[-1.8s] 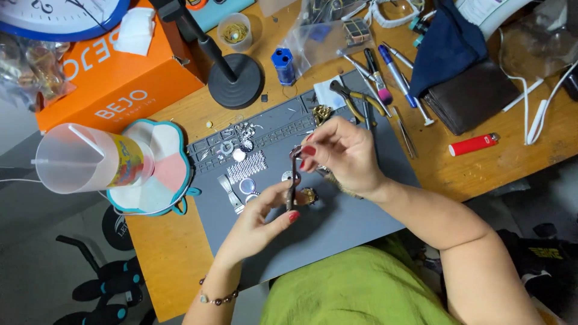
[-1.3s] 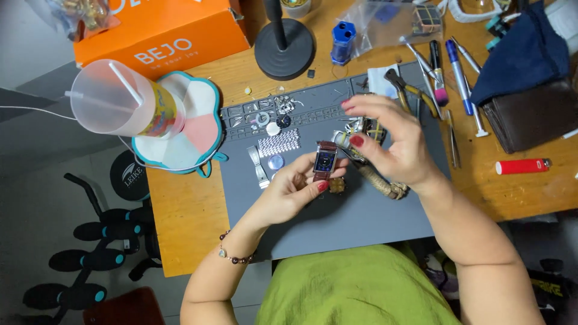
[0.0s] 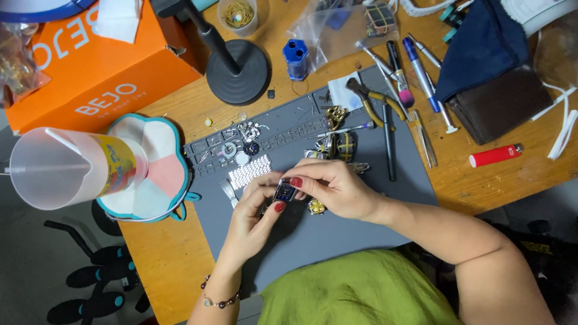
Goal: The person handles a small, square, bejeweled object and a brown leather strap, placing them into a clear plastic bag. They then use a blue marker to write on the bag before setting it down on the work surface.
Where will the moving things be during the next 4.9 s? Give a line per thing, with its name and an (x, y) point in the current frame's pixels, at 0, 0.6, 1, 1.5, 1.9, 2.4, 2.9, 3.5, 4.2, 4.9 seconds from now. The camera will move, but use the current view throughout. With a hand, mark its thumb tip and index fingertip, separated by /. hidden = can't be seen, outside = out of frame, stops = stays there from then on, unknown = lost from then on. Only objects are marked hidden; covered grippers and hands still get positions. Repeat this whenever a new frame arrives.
square watch with brown leather strap: (285, 190) (197, 189) (116, 207) (230, 192) (263, 189) (274, 188) (284, 186) (295, 209) (290, 206) (291, 208)
yellow rubber band: (299, 87) (299, 87) (299, 87) (299, 87) (295, 99) (289, 117) (305, 157) (299, 175) (293, 196) (292, 203)
left hand: (281, 201)/(286, 197) (206, 209)/(218, 193) (144, 220)/(145, 199) (233, 211)/(249, 204) (262, 210)/(274, 197) (273, 207)/(286, 194) (277, 203)/(289, 198) (283, 220)/(296, 212) (277, 216)/(284, 200) (276, 219)/(280, 210)
right hand: (295, 178)/(280, 179) (397, 96)/(379, 89) (412, 58)/(406, 50) (294, 86)/(292, 83) (288, 91)/(296, 93) (280, 106)/(278, 106) (317, 150)/(303, 154) (311, 209)/(288, 193) (299, 195)/(281, 186) (298, 198)/(284, 202)

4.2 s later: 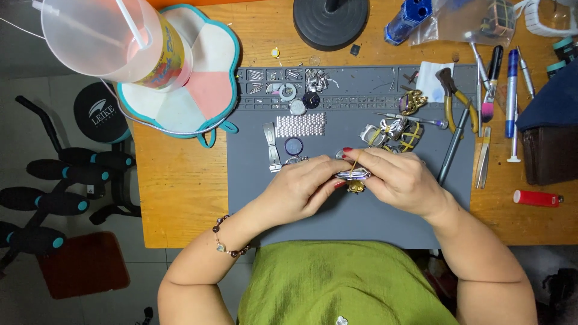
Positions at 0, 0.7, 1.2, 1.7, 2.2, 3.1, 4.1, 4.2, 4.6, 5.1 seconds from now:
square watch with brown leather strap: (353, 174) (350, 177) (316, 140) (324, 149) (340, 192) (293, 119) (347, 161) (335, 165) (325, 137) (295, 121)
yellow rubber band: (355, 165) (347, 173) (334, 152) (325, 150) (338, 190) (334, 130) (358, 165) (350, 169) (330, 146) (318, 147)
left hand: (340, 180)/(353, 166) (337, 183)/(341, 175) (309, 151)/(317, 153) (319, 152)/(325, 159) (331, 194)/(331, 199) (296, 134)/(295, 138) (334, 170)/(342, 157) (333, 172)/(333, 164) (312, 146)/(323, 144) (285, 131)/(298, 124)
right hand: (361, 167)/(349, 151) (356, 169)/(343, 168) (365, 159)/(356, 151) (352, 169)/(329, 158) (351, 192)/(342, 179) (477, 116)/(411, 144) (438, 145)/(350, 148) (427, 169)/(343, 163) (363, 186)/(345, 179) (347, 202)/(366, 205)

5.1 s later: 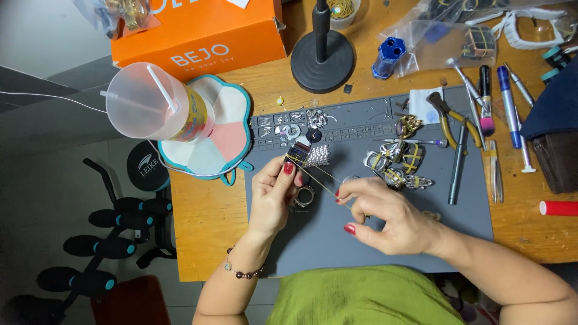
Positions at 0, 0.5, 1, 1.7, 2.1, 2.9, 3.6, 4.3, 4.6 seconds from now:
square watch with brown leather strap: (297, 155) (290, 154) (323, 171) (337, 175) (319, 149) (309, 162) (363, 201) (421, 66) outside
yellow rubber band: (318, 176) (314, 169) (339, 169) (336, 177) (319, 151) (298, 153) (361, 203) hidden hidden
left hand: (290, 165)/(301, 158) (285, 165)/(296, 156) (314, 181)/(320, 165) (327, 187)/(329, 176) (310, 170)/(323, 158) (299, 168)/(311, 148) (357, 212)/(363, 185) (324, 187)/(332, 176) (329, 181)/(336, 169)
right hand: (348, 223)/(367, 225) (406, 200)/(355, 177) (450, 133)/(368, 127) (399, 245)/(350, 171) (398, 196)/(390, 173) (359, 193)/(349, 188) (358, 209)/(346, 204) (436, 70)/(431, 43) outside

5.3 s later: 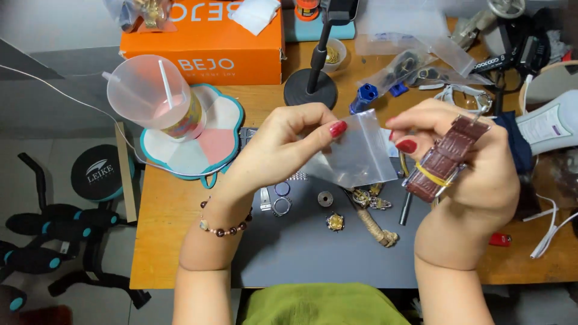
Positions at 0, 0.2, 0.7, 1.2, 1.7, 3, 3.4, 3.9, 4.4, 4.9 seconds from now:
square watch with brown leather strap: (438, 167) (418, 169) (390, 162) (445, 148) (414, 119) (381, 118) (395, 111) (414, 152) (370, 136) (347, 158)
yellow rubber band: (431, 175) (412, 180) (386, 169) (442, 154) (409, 124) hidden hidden (385, 150) hidden hidden
clear plastic zip bag: (354, 152) (354, 154) (348, 161) (366, 171) (356, 176) (373, 187) (378, 180) (358, 163) (348, 162) (352, 152)
left hand: (341, 125)/(336, 146) (344, 126)/(338, 146) (343, 127)/(333, 144) (358, 152)/(340, 162) (344, 152)/(334, 158) (370, 155)/(368, 160) (370, 157)/(371, 157) (347, 140)/(344, 144) (335, 136)/(339, 140) (338, 136)/(344, 145)
right hand: (408, 138)/(394, 127) (387, 154)/(379, 143) (364, 153)/(363, 161) (412, 139)/(411, 158) (412, 124)/(405, 110) (406, 111)/(520, 32) (390, 120)/(387, 104) (431, 161)/(461, 133) (358, 153)/(369, 168) (356, 169)/(358, 161)

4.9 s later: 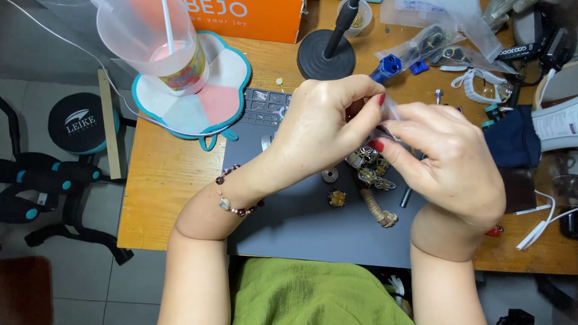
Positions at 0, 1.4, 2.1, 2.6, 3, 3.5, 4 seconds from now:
square watch with brown leather strap: (375, 128) (325, 93) (276, 150) (316, 241) (317, 230) (328, 227) (343, 225)
yellow rubber band: hidden hidden (299, 180) (320, 242) (321, 234) (330, 221) (342, 205)
clear plastic zip bag: (381, 122) (343, 75) (277, 134) (337, 230) (338, 219) (336, 216) (343, 208)
blue marker: hidden (466, 141) (352, 175) (366, 185) (445, 153) (392, 225) (393, 264)
left hand: (372, 101)/(375, 113) (322, 96)/(340, 85) (261, 152)/(279, 148) (322, 220)/(313, 235) (328, 211)/(321, 222) (339, 208)/(347, 185) (345, 262)/(325, 248)
right hand: (381, 141)/(383, 133) (487, 88)/(483, 85) (338, 172)/(350, 160) (342, 174)/(344, 172) (413, 137)/(409, 130) (368, 213)/(366, 208) (362, 246)/(358, 252)

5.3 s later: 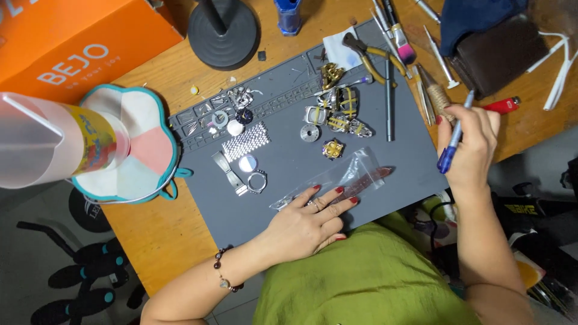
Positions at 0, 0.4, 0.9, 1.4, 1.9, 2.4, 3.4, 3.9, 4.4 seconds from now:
square watch with brown leather strap: (354, 188) (354, 188) (335, 165) (349, 159) (329, 183) stops
clear plastic zip bag: (339, 181) (339, 181) (322, 168) (320, 168) (303, 172) stops
blue marker: (456, 133) (345, 172) (360, 137) (295, 110) (334, 151) (342, 159) (329, 177) (337, 170) (330, 174)
left hand: (345, 237)/(328, 229) (348, 236)/(333, 225) (339, 210)/(323, 210) (349, 199)/(333, 196) (337, 217)/(321, 211) (330, 217)/(315, 209) (318, 212)/(305, 205) stops
right hand: (445, 117)/(447, 110) (322, 162)/(320, 160) (341, 126)/(331, 126) (280, 119)/(272, 102) (313, 146)/(289, 148) (297, 155)/(310, 169) (291, 163)/(303, 174) (297, 156)/(307, 167) (291, 160)/(303, 173)

